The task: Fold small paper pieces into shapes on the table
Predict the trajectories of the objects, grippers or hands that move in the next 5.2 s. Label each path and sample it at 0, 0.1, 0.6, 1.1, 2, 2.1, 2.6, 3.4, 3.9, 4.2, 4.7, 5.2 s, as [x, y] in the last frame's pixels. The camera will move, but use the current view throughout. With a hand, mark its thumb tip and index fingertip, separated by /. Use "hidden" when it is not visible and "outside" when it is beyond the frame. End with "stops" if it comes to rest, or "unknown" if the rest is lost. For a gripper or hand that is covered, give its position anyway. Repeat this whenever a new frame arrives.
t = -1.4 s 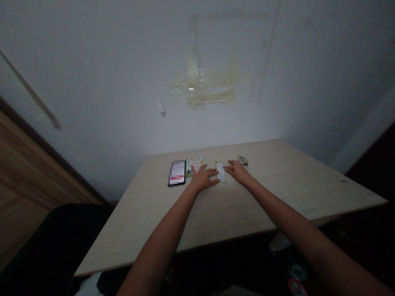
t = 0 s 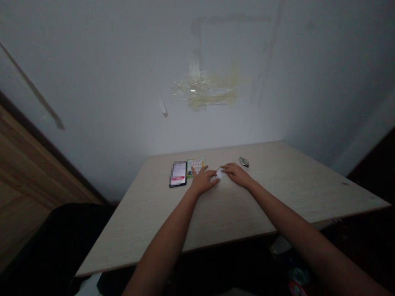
left hand: [219, 180]/[219, 176] [218, 180]/[218, 176] [216, 177]/[218, 173] [215, 175]/[215, 171] [216, 176]/[218, 173] [216, 175]/[218, 172] [216, 175]/[218, 173] [217, 181]/[218, 180] [218, 180]/[219, 178] [220, 183]/[219, 182] [218, 181]/[220, 180] [219, 187]/[219, 186]
right hand: [227, 172]/[220, 171] [227, 173]/[221, 172] [226, 178]/[223, 178] [229, 177]/[228, 177] [225, 179]/[221, 176] [225, 179]/[221, 176] [225, 179]/[221, 176] [226, 179]/[220, 176] [225, 178]/[220, 173] stops

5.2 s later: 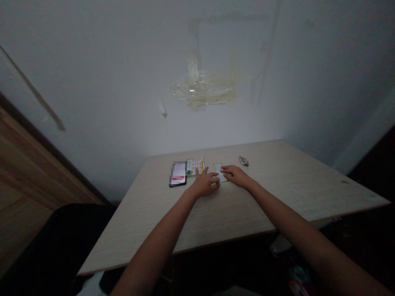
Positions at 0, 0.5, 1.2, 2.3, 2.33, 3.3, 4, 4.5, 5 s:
left hand: [219, 186]/[219, 186] [217, 181]/[218, 181] [214, 179]/[218, 176] [213, 171]/[215, 165] [213, 170]/[215, 165] [213, 170]/[215, 166] [214, 170]/[216, 168] [216, 173]/[217, 171] [216, 178]/[218, 177]

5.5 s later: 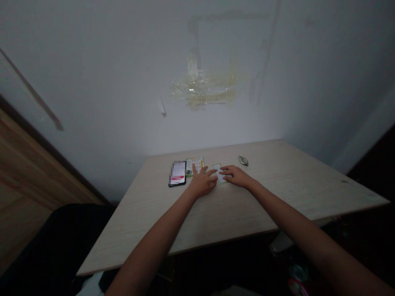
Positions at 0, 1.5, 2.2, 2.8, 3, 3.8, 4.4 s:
left hand: [216, 183]/[218, 181] [220, 185]/[219, 179] [219, 180]/[218, 178] [216, 178]/[216, 179] [215, 177]/[216, 179] [213, 176]/[212, 176] [213, 175]/[212, 176]

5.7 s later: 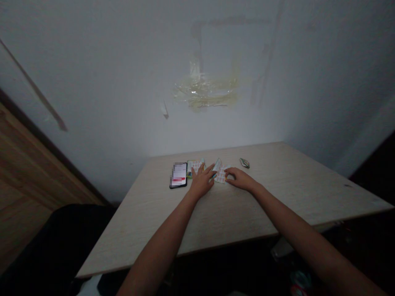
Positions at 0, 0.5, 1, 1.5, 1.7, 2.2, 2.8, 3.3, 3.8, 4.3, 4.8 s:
left hand: [213, 180]/[218, 173] [218, 186]/[218, 178] [218, 181]/[218, 178] [217, 180]/[215, 174] [213, 178]/[212, 173] [214, 176]/[211, 165] [215, 178]/[217, 177] stops

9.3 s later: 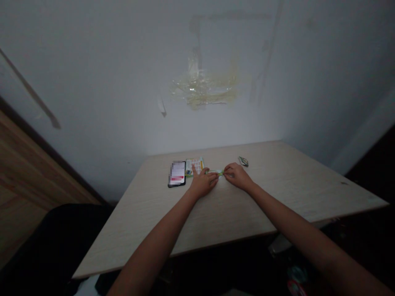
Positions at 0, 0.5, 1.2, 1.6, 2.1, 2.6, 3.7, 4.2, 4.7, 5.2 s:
right hand: [225, 175]/[222, 175] [224, 178]/[221, 178] [227, 174]/[226, 174] [225, 176]/[223, 176] [224, 180]/[221, 180] [223, 182]/[220, 182] [226, 174]/[227, 176] [224, 179]/[223, 179] [223, 182]/[220, 183] [223, 179]/[221, 180]

